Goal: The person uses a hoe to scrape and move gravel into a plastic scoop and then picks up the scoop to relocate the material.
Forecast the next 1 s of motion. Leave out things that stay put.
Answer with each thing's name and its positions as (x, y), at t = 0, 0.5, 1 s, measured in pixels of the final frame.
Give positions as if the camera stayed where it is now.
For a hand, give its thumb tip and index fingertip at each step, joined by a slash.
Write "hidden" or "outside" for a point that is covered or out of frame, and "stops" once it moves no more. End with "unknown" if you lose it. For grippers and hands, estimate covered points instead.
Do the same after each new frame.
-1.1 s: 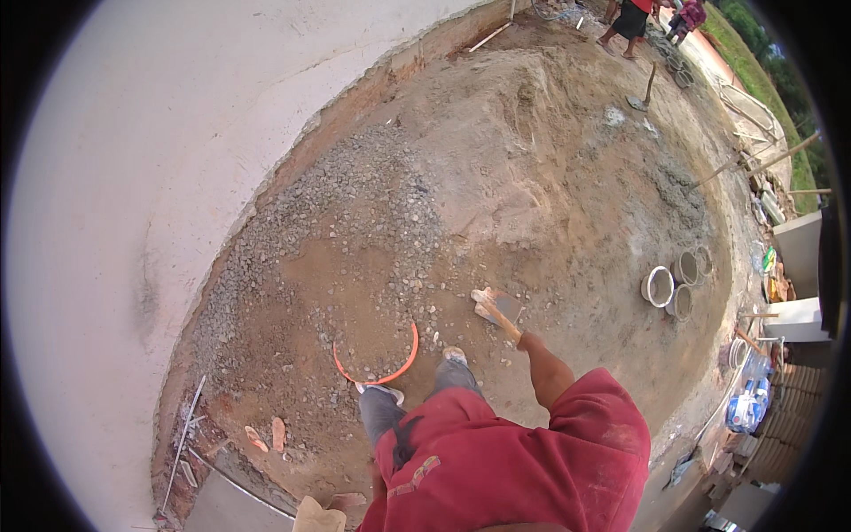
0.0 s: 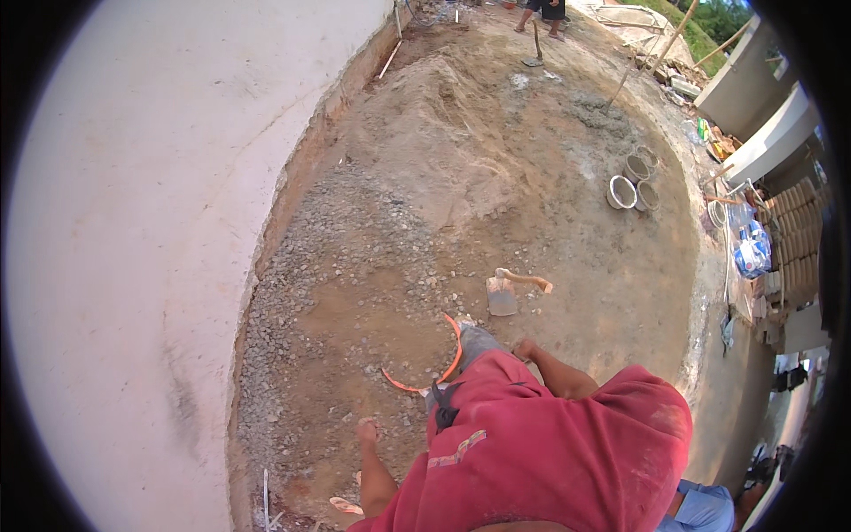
left hand: (369, 421)/(371, 417) (420, 406)/(421, 400) (407, 398)/(419, 413)
right hand: (511, 352)/(509, 352) (509, 275)/(511, 272) (530, 275)/(535, 269)

